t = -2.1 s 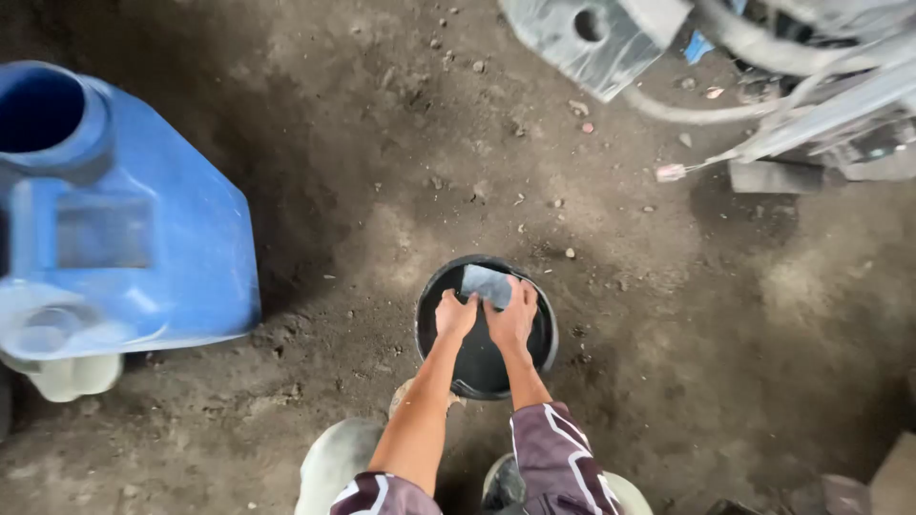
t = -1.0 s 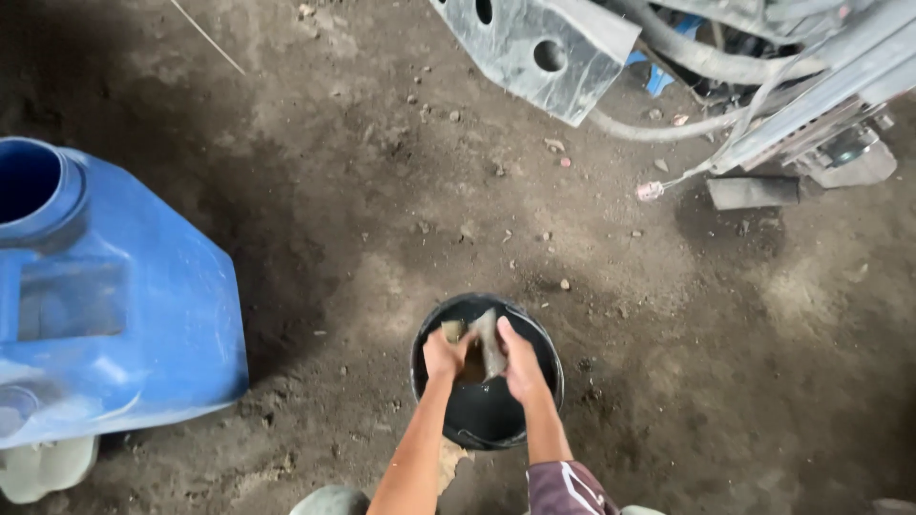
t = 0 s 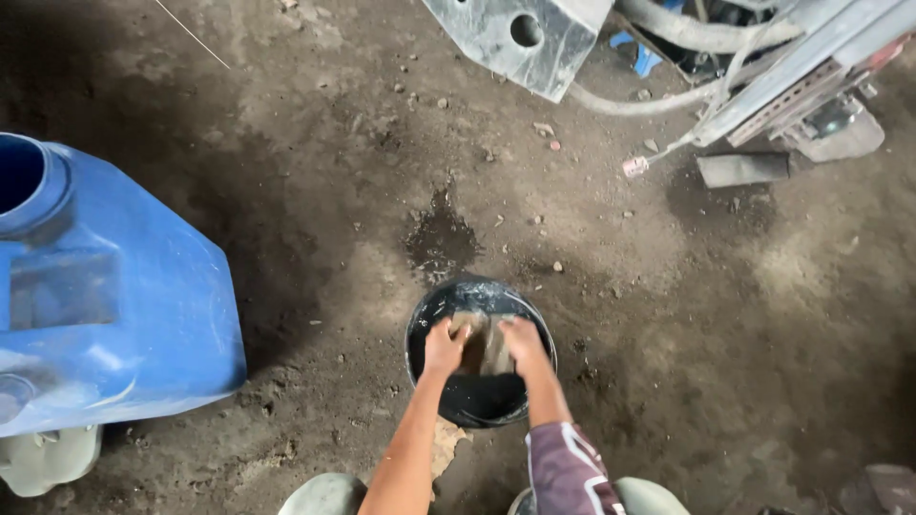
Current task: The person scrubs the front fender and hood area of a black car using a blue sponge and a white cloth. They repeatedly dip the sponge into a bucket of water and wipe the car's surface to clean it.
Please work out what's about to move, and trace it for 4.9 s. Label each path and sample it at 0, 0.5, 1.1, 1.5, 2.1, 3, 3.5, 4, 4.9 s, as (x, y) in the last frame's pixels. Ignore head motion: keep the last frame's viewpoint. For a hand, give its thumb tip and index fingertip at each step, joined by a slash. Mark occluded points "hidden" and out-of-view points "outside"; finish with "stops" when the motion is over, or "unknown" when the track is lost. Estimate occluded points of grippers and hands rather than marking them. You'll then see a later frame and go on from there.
blue-gray sanding sponge sheet: (481, 343) (482, 335) (529, 303) outside outside outside outside outside hidden
left hand: (467, 322)/(457, 324) (462, 337)/(459, 333) (526, 285)/(510, 297) outside/(605, 31) outside unknown
right hand: (499, 318)/(501, 321) (488, 320)/(506, 323) (589, 282)/(601, 270) outside unknown

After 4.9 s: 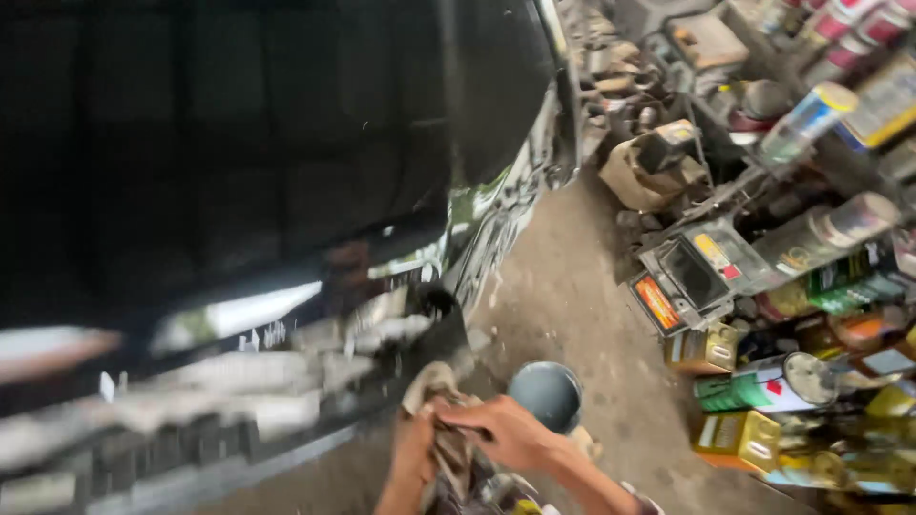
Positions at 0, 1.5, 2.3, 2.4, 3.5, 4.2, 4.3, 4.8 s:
blue-gray sanding sponge sheet: hidden (677, 260) (633, 366) (622, 372) (533, 390) (594, 339) (602, 339) (607, 333)
off-white cloth: (441, 426) (718, 286) (657, 412) (637, 415) (544, 417) (567, 438) (570, 448) (579, 444)
left hand: (438, 405)/(443, 399) (673, 281)/(650, 270) (634, 391)/(614, 387) (617, 399)/(602, 397) (533, 421)/(530, 424) (564, 428)/(556, 429) (564, 429)/(556, 430) (557, 431)/(548, 436)
right hand: (474, 444)/(442, 425) (700, 246)/(681, 232) (637, 348)/(629, 349) (632, 359)/(607, 354) (536, 390)/(527, 384) (599, 338)/(588, 332) (606, 338)/(591, 331) (610, 334)/(583, 328)

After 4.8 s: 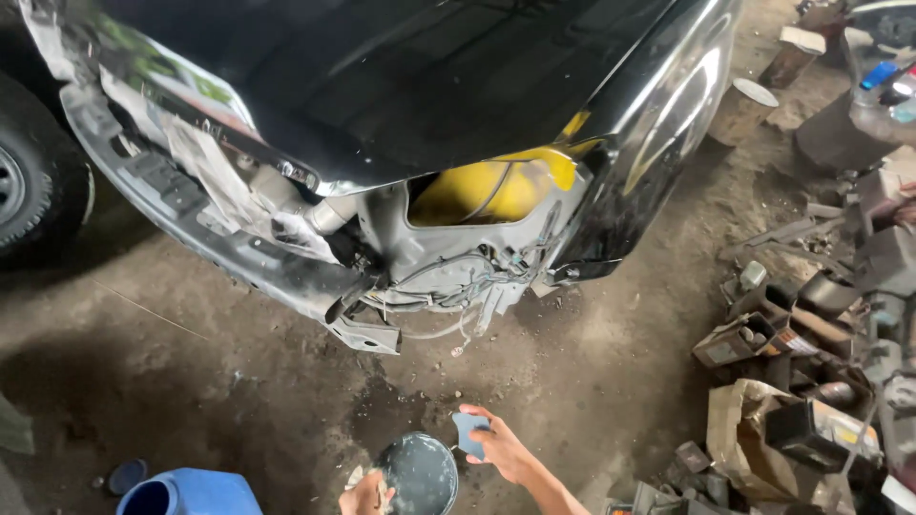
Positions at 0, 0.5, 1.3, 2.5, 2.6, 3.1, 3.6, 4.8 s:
blue-gray sanding sponge sheet: (471, 433) (450, 415) (556, 380) (750, 154) (748, 154) (750, 111) (762, 68) (767, 105)
off-white cloth: (368, 488) (380, 469) (461, 433) (704, 72) (675, 112) (677, 83) (642, 187) (725, 43)
left hand: (377, 470)/(368, 464) (386, 457)/(383, 453) (457, 424)/(446, 417) (724, 95)/(719, 54) (702, 126)/(694, 86) (703, 88)/(689, 61) (647, 190)/(627, 175) (749, 68)/(731, 24)
right hand: (471, 435)/(461, 409) (452, 432)/(434, 416) (563, 381)/(537, 365) (753, 149)/(729, 145) (748, 148)/(724, 145) (757, 113)/(739, 101) (776, 64)/(757, 46) (781, 96)/(763, 94)

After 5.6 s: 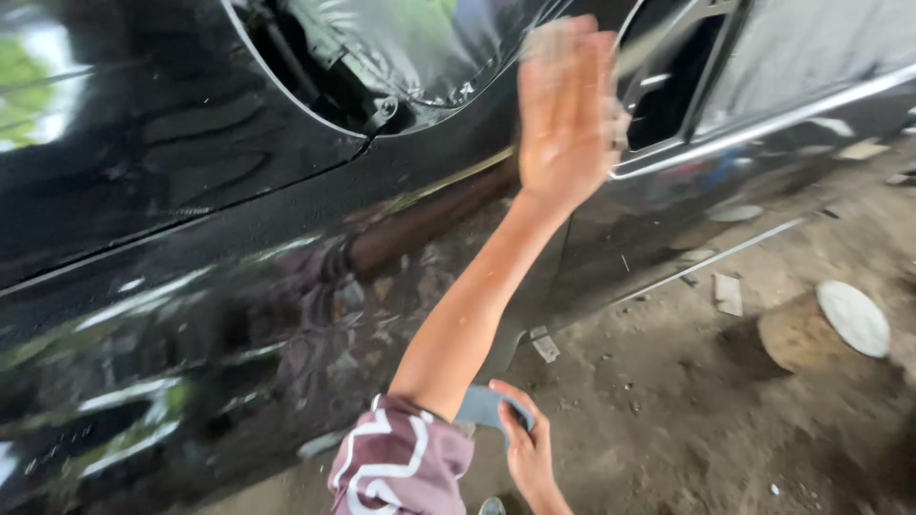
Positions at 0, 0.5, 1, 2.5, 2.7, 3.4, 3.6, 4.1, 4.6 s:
blue-gray sanding sponge sheet: (490, 408) (504, 395) (534, 424) (569, 464) (558, 458) (461, 514) outside (400, 506) (367, 490)
off-white cloth: (572, 89) (220, 399) (565, 285) (530, 378) (551, 372) outside outside (162, 468) (121, 490)
left hand: (610, 111)/(592, 43) (314, 376)/(254, 347) (575, 308)/(597, 276) (542, 372)/(544, 356) (561, 385)/(575, 359) outside outside (261, 441)/(210, 396) (217, 475)/(177, 441)
right hand: (502, 407)/(493, 391) (513, 389)/(498, 378) (545, 417)/(534, 405) (576, 461)/(569, 448) (567, 457)/(558, 445) (470, 503)/(458, 487) outside/(412, 509) (402, 512)/(392, 485) (368, 495)/(351, 478)

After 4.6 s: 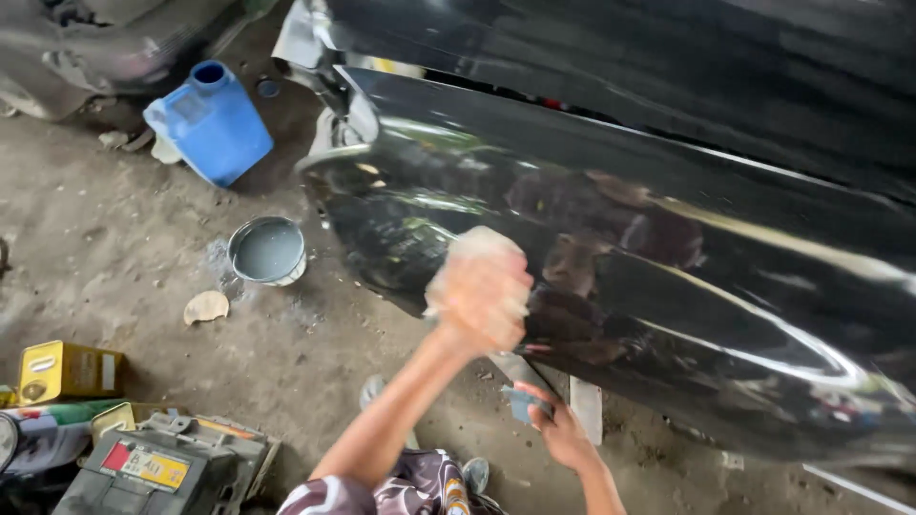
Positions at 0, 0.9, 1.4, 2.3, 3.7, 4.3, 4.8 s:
blue-gray sanding sponge sheet: (525, 405) (426, 180) (415, 168) (489, 211) (426, 146) hidden hidden
off-white cloth: (479, 279) (302, 73) (322, 71) (346, 54) outside (416, 35) (450, 62)
left hand: (522, 319)/(533, 284) (309, 93)/(311, 59) (328, 92)/(336, 61) (350, 60)/(361, 37) (384, 14)/outside (419, 47)/(440, 30) (444, 88)/(475, 61)
right hand: (526, 409)/(518, 387) (422, 193)/(447, 142) (416, 204)/(433, 142) (455, 210)/(495, 161) (405, 152)/(452, 145) (464, 166)/(508, 186) (489, 194)/(525, 207)

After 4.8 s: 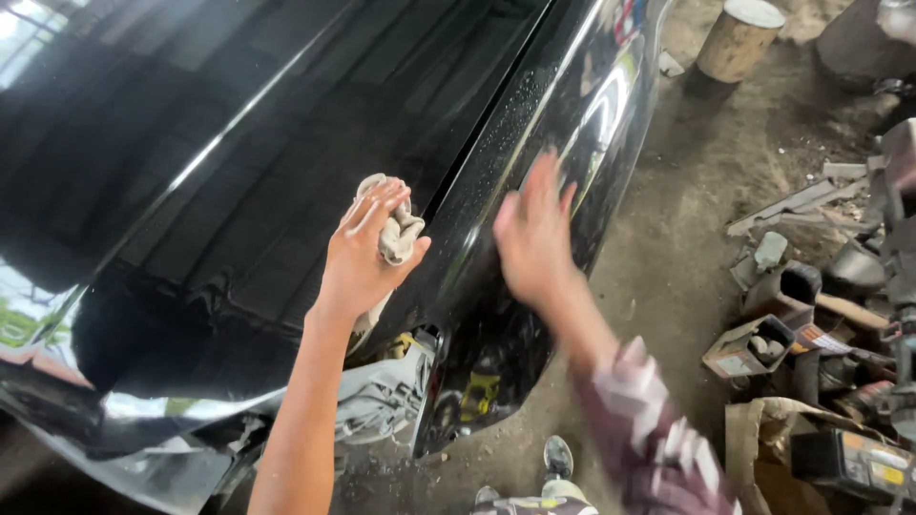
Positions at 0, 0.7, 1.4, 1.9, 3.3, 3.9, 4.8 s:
blue-gray sanding sponge sheet: hidden (480, 298) (434, 345) (420, 345) (429, 407) (405, 417) (371, 431)
off-white cloth: (392, 226) (389, 226) (373, 226) (368, 220) (366, 233) (394, 326) (292, 337)
left hand: (423, 237)/(405, 190) (418, 235)/(400, 193) (404, 237)/(384, 195) (398, 236)/(376, 193) (394, 247)/(382, 223) (412, 325)/(396, 314) (311, 348)/(294, 329)
right hand: (507, 218)/(534, 175) (462, 314)/(489, 250) (407, 379)/(430, 324) (395, 375)/(398, 327) (420, 398)/(439, 350) (414, 347)/(437, 298) (349, 436)/(374, 392)

